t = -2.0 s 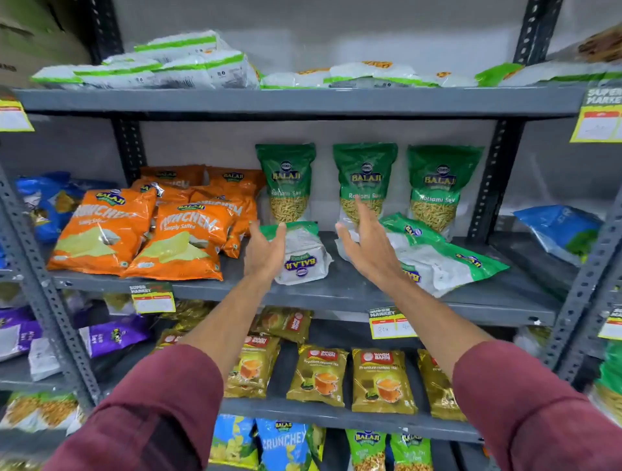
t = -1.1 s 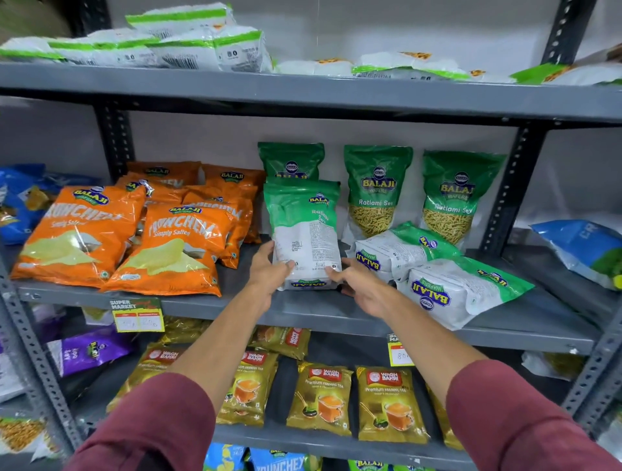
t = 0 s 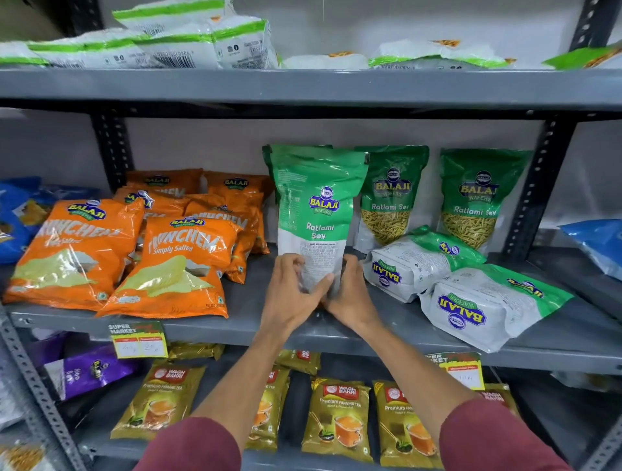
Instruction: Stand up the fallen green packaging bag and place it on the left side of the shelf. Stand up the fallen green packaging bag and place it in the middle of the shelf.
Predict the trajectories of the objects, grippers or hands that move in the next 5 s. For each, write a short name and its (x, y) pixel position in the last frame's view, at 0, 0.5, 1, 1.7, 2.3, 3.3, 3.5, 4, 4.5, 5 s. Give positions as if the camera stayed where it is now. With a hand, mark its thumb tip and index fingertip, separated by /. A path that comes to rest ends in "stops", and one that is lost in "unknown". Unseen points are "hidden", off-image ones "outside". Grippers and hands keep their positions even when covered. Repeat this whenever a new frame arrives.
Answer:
green and white Balaji Ratlami Sev bag: (316, 221) (306, 218) (301, 219) (286, 231) stops
green and white Balaji Ratlami Sev bag: (420, 262) (420, 262) (420, 262) (420, 262) (420, 262) (414, 261) (415, 253) (396, 229) (395, 225) (391, 228)
left hand: (330, 278)/(303, 263) (285, 256)/(282, 255) (260, 271)/(266, 262) (250, 290)/(254, 280) (333, 274)/(332, 260) (393, 249)/(383, 253) (390, 252)/(376, 249) (383, 276)/(357, 250) (389, 277)/(363, 253) (399, 270)/(373, 249)
right hand: (311, 294)/(335, 262) (293, 313)/(288, 304) (319, 268)/(330, 253) (310, 295)/(322, 275) (365, 259)/(377, 237) (426, 263)/(430, 260) (417, 260)/(447, 241) (410, 259)/(432, 230) (420, 261)/(425, 236) (402, 277)/(389, 245)

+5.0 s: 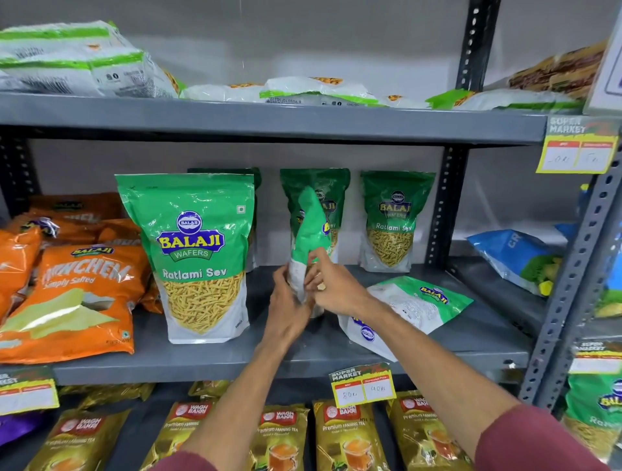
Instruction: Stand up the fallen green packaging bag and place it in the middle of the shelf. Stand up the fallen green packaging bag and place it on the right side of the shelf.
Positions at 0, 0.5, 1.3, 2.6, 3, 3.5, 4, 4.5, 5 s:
green and white Balaji Ratlami Sev bag: (406, 311) (406, 311) (406, 311) (418, 283) (409, 251) (416, 250) (398, 245) (407, 243) (411, 247)
left hand: (317, 288)/(294, 269) (275, 281)/(276, 279) (276, 293)/(271, 290) (393, 285)/(378, 263) (404, 291)/(372, 259) (390, 287)/(377, 265) (378, 268)/(370, 272) (367, 280)/(366, 273) (374, 287)/(377, 295)
right hand: (319, 295)/(307, 265) (341, 267)/(349, 238) (359, 279)/(360, 256) (424, 294)/(452, 272) (435, 294)/(441, 257) (421, 299)/(435, 275) (396, 307)/(386, 277) (431, 286)/(438, 270) (439, 288)/(438, 275)

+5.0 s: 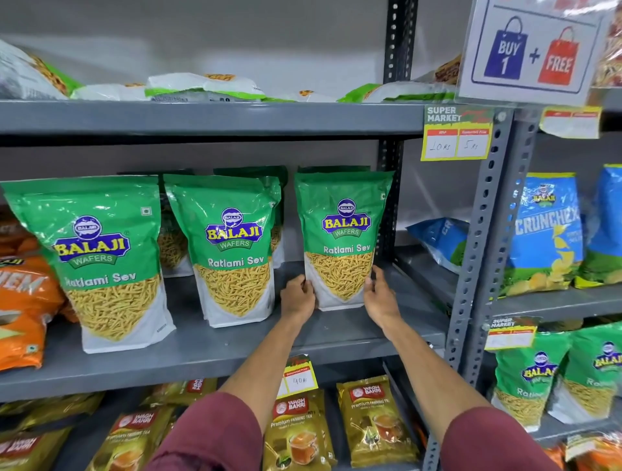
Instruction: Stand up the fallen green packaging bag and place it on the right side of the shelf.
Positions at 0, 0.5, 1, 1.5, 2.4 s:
left hand: (306, 281)/(311, 289) (311, 295)/(315, 299) (235, 279)/(201, 274) (226, 302)/(207, 289) (70, 313)/(50, 309)
right hand: (368, 277)/(369, 266) (374, 288)/(375, 280) (271, 284)/(277, 259) (264, 301)/(272, 287) (149, 321)/(163, 282)

